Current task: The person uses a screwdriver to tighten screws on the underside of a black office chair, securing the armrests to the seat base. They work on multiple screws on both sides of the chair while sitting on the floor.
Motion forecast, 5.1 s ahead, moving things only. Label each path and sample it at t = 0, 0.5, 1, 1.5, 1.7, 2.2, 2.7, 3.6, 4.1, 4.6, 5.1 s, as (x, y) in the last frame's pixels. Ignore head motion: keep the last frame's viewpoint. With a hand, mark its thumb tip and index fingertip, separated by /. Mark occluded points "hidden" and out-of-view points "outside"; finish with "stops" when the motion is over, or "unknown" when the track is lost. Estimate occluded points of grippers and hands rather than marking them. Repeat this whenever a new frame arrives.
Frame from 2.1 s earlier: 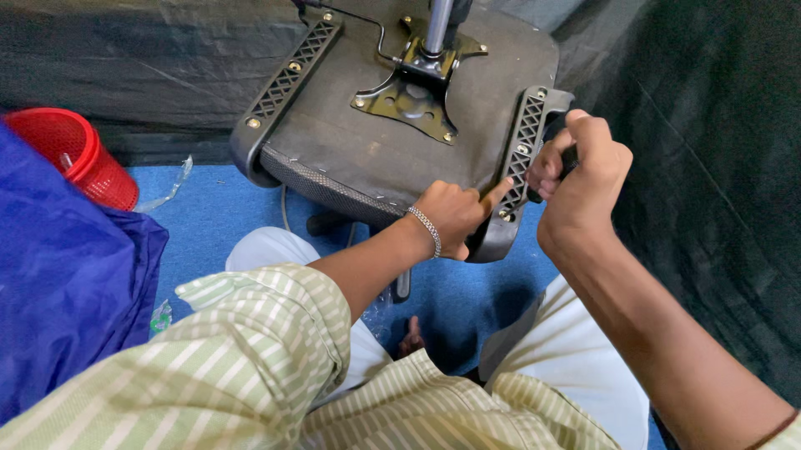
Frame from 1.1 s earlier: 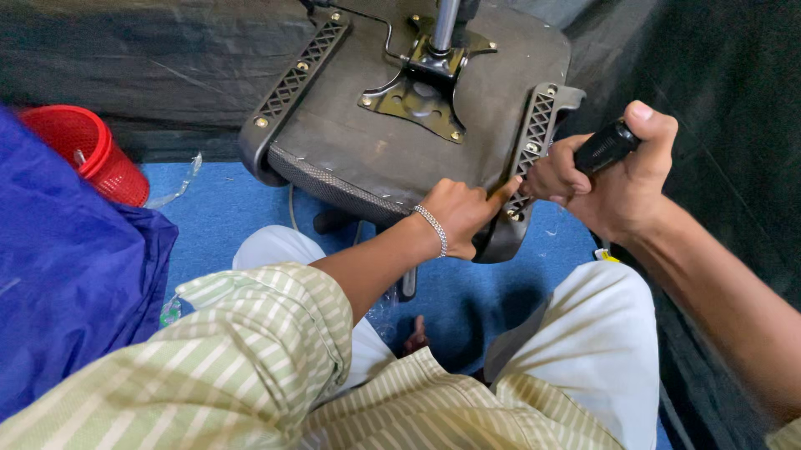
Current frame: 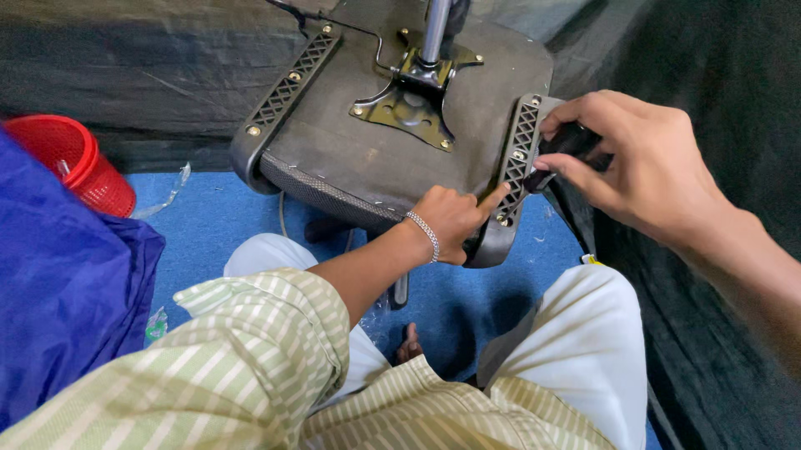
black-handled screwdriver: (551, 162) (558, 166) (564, 172) (548, 161) (537, 161) (548, 152) (565, 161) (567, 160) (561, 153) (570, 172) (564, 158)
right hand: (548, 169)/(560, 125) (561, 162)/(566, 102) (543, 147)/(586, 137) (541, 175)/(538, 114) (507, 164)/(543, 123) (544, 131)/(556, 74) (544, 142)/(578, 121) (550, 151)/(597, 116) (578, 137)/(575, 75) (552, 137)/(607, 137) (560, 157)/(567, 116)

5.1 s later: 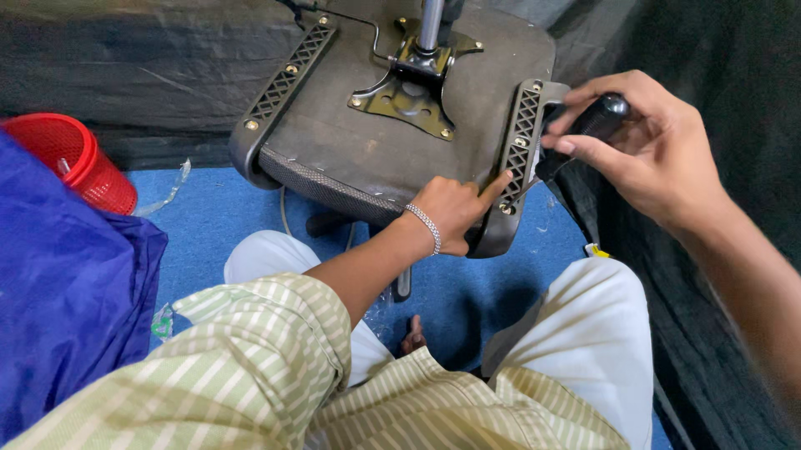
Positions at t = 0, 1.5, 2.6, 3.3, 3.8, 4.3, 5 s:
black-handled screwdriver: (569, 144) (556, 142) (550, 167) (500, 159) (475, 176) (523, 143) (485, 158)
black office chair: (399, 115) (424, 101) (431, 106) stops
handful of brass screws: hidden hidden hidden (450, 171) (446, 191) hidden hidden
left hand: (456, 239)/(506, 167) (462, 190)/(439, 137) (452, 190)/(429, 151) (417, 143)/(461, 136) (427, 160)/(460, 154) (455, 162)/(425, 145) (407, 196)/(415, 161)
right hand: (565, 143)/(572, 100) (527, 161)/(547, 111) (522, 175)/(545, 141) (465, 171)/(458, 144) (454, 199)/(456, 179) (480, 151)/(484, 144) (452, 161)/(455, 150)

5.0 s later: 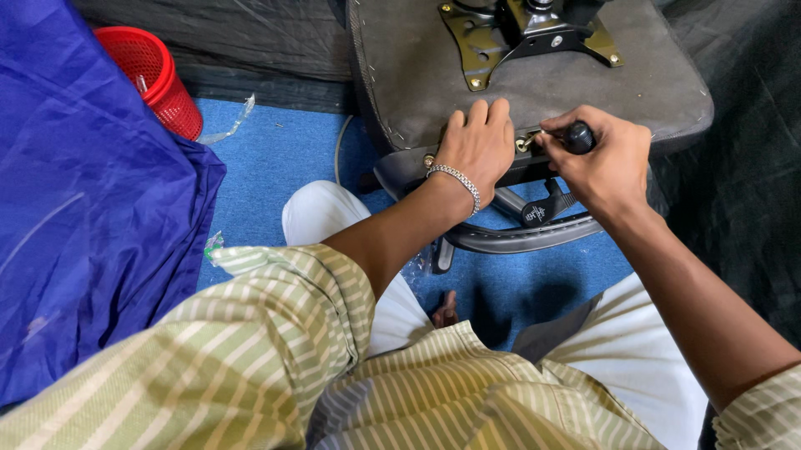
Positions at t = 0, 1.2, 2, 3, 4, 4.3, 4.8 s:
black-handled screwdriver: (578, 140) (615, 83) (591, 65) (570, 65) (582, 76) (574, 73) (567, 78)
black office chair: (523, 81) (511, 86) (511, 82) (505, 80) stops
brass screw: (526, 143) hidden (519, 136) (513, 138) stops
left hand: (478, 169)/(495, 133) (518, 144)/(520, 133) (518, 143)/(520, 132) (515, 144)/(514, 131) (510, 178)/(499, 137) (514, 176)/(503, 131) (515, 146)/(510, 133)
right hand: (541, 139)/(547, 127) outside/(666, 33) outside/(631, 1) (573, 38)/outside (560, 42)/(596, 8) (579, 67)/outside (560, 53)/(582, 35)

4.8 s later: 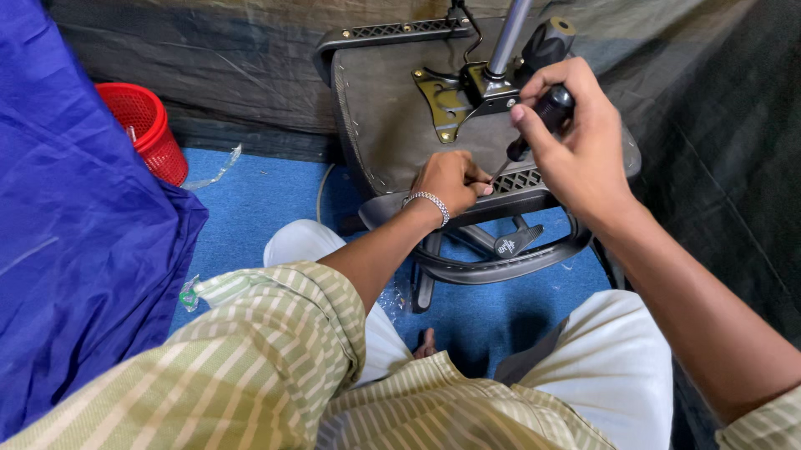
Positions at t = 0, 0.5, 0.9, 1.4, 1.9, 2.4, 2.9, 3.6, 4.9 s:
black-handled screwdriver: (528, 138) (601, 129) (526, 182) (514, 185) (550, 184) (545, 185) (521, 183) (519, 180) (540, 113)
brass screw: (485, 186) (486, 185) (487, 185) (486, 187) (510, 183) (502, 186) (489, 188) hidden (493, 184)
left hand: (488, 191)/(484, 179) (499, 193)/(484, 183) (485, 220)/(477, 176) (489, 218)/(483, 177) (489, 219)/(483, 181) (493, 219)/(483, 180) (492, 216)/(485, 182) (497, 207)/(491, 174) (495, 195)/(492, 183)
right hand: (521, 118)/(537, 104) (637, 42)/(635, 60) (497, 195)/(498, 176) (493, 189)/(500, 176) (517, 182)/(516, 176) (513, 185)/(512, 174) (497, 188)/(495, 176) (489, 190)/(504, 182) (570, 66)/(563, 29)

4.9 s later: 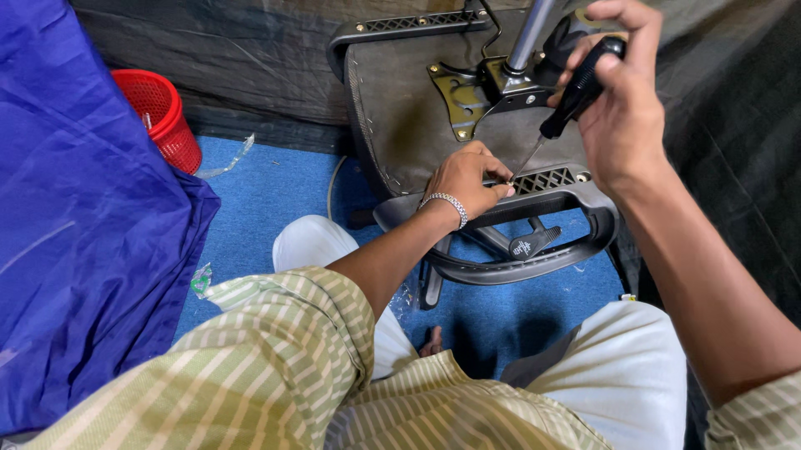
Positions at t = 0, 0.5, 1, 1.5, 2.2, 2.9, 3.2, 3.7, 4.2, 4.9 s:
black-handled screwdriver: (566, 110) (562, 119) (565, 121) (568, 122) (573, 121) (571, 123) (573, 121) (587, 125) stops
left hand: (511, 193)/(508, 181) (513, 215)/(506, 171) (513, 196)/(511, 182) (513, 218)/(511, 172) (519, 209)/(510, 172) (511, 189)/(510, 181) (512, 192)/(509, 183) (519, 206)/(512, 176) (518, 215)/(507, 176) (515, 193)/(511, 181)
right hand: (601, 61)/(595, 20) (556, 92)/(576, 51) (588, 88)/(586, 51) (587, 86)/(593, 51) (593, 86)/(600, 53) (584, 94)/(596, 55) (588, 99)/(596, 42) (600, 87)/(619, 57) (598, 115)/(604, 63) (572, 104)/(617, 78)

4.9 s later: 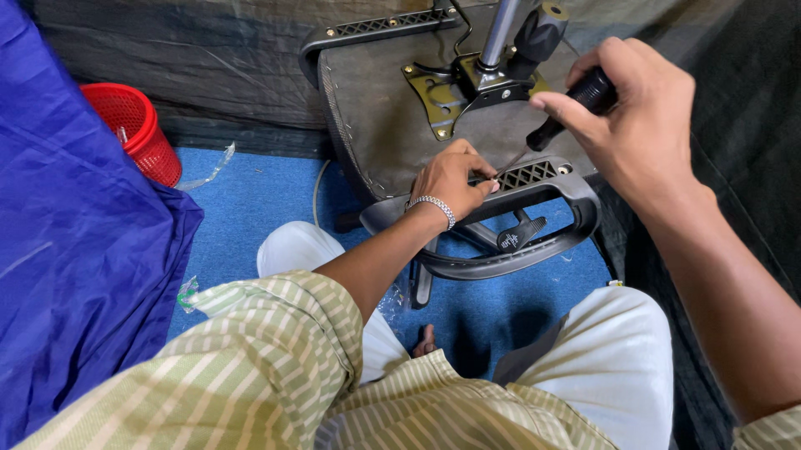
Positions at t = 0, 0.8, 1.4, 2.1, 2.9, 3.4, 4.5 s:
black-handled screwdriver: (556, 124) (544, 115) (600, 96) (529, 186) (568, 168) (548, 179) (533, 181)
brass screw: (493, 180) (496, 178) (493, 185) (496, 188) (523, 169) (501, 181) (494, 186)
left hand: (497, 190)/(492, 177) (494, 188)/(496, 178) (502, 211)/(487, 172) stops
right hand: (543, 100)/(584, 72) (553, 110)/(551, 61) (642, 59)/(666, 26) (503, 189)/(507, 180) (530, 165)/(532, 152) (513, 178)/(517, 165) (501, 187)/(503, 175)

